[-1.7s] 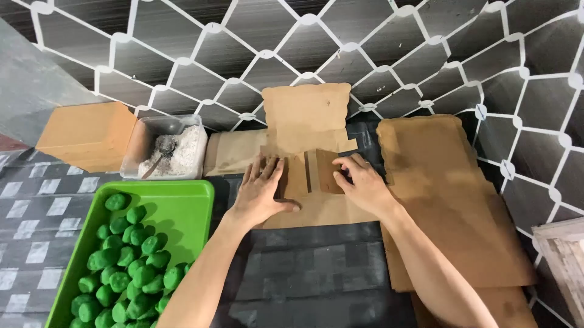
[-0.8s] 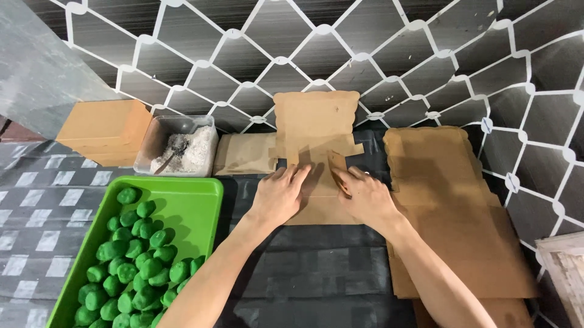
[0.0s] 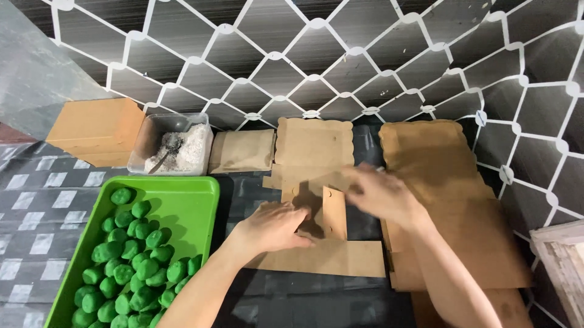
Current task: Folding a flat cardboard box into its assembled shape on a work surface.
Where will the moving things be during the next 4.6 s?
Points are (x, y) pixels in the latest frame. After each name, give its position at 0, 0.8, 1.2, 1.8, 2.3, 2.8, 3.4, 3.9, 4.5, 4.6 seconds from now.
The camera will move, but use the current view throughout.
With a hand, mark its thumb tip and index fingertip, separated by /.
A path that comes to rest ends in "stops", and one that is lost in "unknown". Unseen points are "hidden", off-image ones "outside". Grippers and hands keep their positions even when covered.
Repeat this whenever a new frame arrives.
left hand: (309, 242)/(301, 225) (348, 239)/(344, 199) (348, 235)/(343, 190) (346, 237)/(338, 194) (347, 239)/(337, 198) (348, 239)/(338, 196) (350, 233)/(338, 191) stops
right hand: (345, 195)/(338, 177) (353, 181)/(345, 159) (351, 193)/(340, 186) (350, 193)/(337, 171) (348, 193)/(336, 172) (348, 194)/(333, 172) (350, 195)/(335, 171) (351, 198)/(337, 171) (351, 221)/(339, 185) (352, 215)/(343, 193)

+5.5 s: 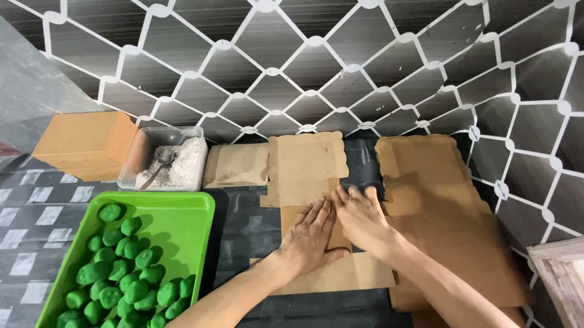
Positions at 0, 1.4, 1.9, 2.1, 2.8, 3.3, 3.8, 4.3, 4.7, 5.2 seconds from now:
right hand: (348, 220)/(335, 191) (349, 208)/(332, 183) (349, 209)/(333, 182) (350, 217)/(334, 187) (351, 222)/(335, 200) (352, 225)/(336, 199) (352, 226)/(337, 200) (350, 223)/(337, 194) (350, 213)/(333, 185) (346, 215)/(333, 187)

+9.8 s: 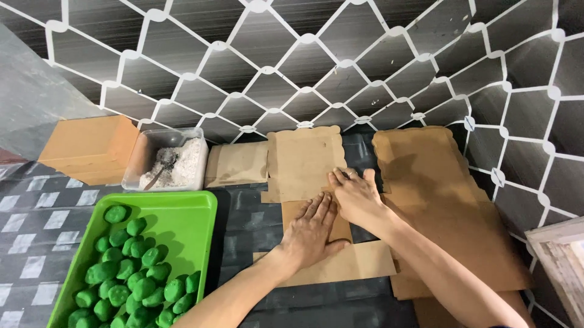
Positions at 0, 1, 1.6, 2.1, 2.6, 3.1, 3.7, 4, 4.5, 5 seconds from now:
left hand: (347, 249)/(334, 205) (348, 248)/(334, 205) (348, 242)/(334, 204) (316, 207)/(306, 182) (271, 186)/(269, 174) (289, 203)/(290, 181) (289, 211)/(285, 191) (285, 212)/(281, 176) stops
right hand: (344, 203)/(331, 175) (353, 221)/(338, 194) (346, 214)/(335, 189) (338, 196)/(334, 183) (338, 195)/(335, 184) (340, 194)/(333, 184) (324, 198)/(311, 191) (304, 215)/(301, 213) (300, 206)/(300, 200) (291, 201)/(294, 200)

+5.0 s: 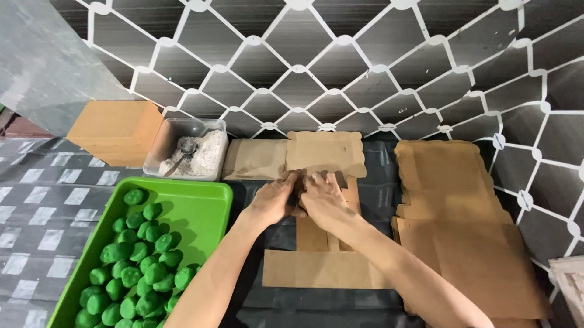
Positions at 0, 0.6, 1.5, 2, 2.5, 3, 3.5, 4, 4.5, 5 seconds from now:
left hand: (301, 215)/(300, 176) (294, 211)/(298, 178) (300, 210)/(300, 173) (297, 211)/(299, 171) (293, 211)/(299, 172) (290, 210)/(298, 172) (287, 206)/(300, 172) (288, 211)/(302, 171) (293, 217)/(300, 174) (301, 222)/(303, 173)
right hand: (310, 203)/(313, 201) (310, 200)/(308, 195) (309, 207)/(301, 206) (300, 212)/(309, 214) (308, 211)/(314, 205) (311, 225)/(311, 219) (308, 228)/(313, 220) (302, 230)/(315, 211) (304, 215)/(309, 208) (320, 220)/(315, 195)

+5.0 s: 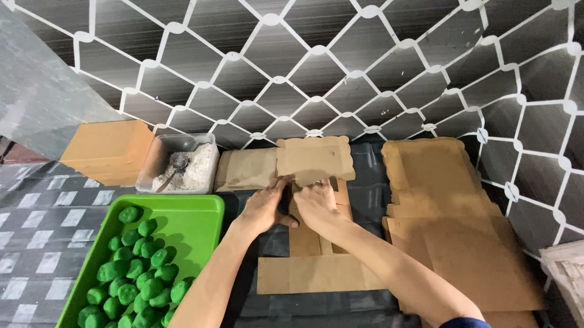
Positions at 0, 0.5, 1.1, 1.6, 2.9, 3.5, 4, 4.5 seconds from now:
left hand: (291, 226)/(291, 178) (279, 217)/(290, 176) (287, 221)/(291, 178) (293, 225)/(289, 177) (279, 216)/(289, 175) (282, 220)/(287, 177) (281, 217)/(286, 178) (287, 216)/(288, 179)
right hand: (312, 223)/(306, 198) (295, 223)/(301, 221) (294, 213)/(296, 213) (303, 218)/(300, 217) (292, 239)/(304, 228) (298, 237)/(309, 226) (299, 231)/(306, 227) (298, 234)/(304, 224)

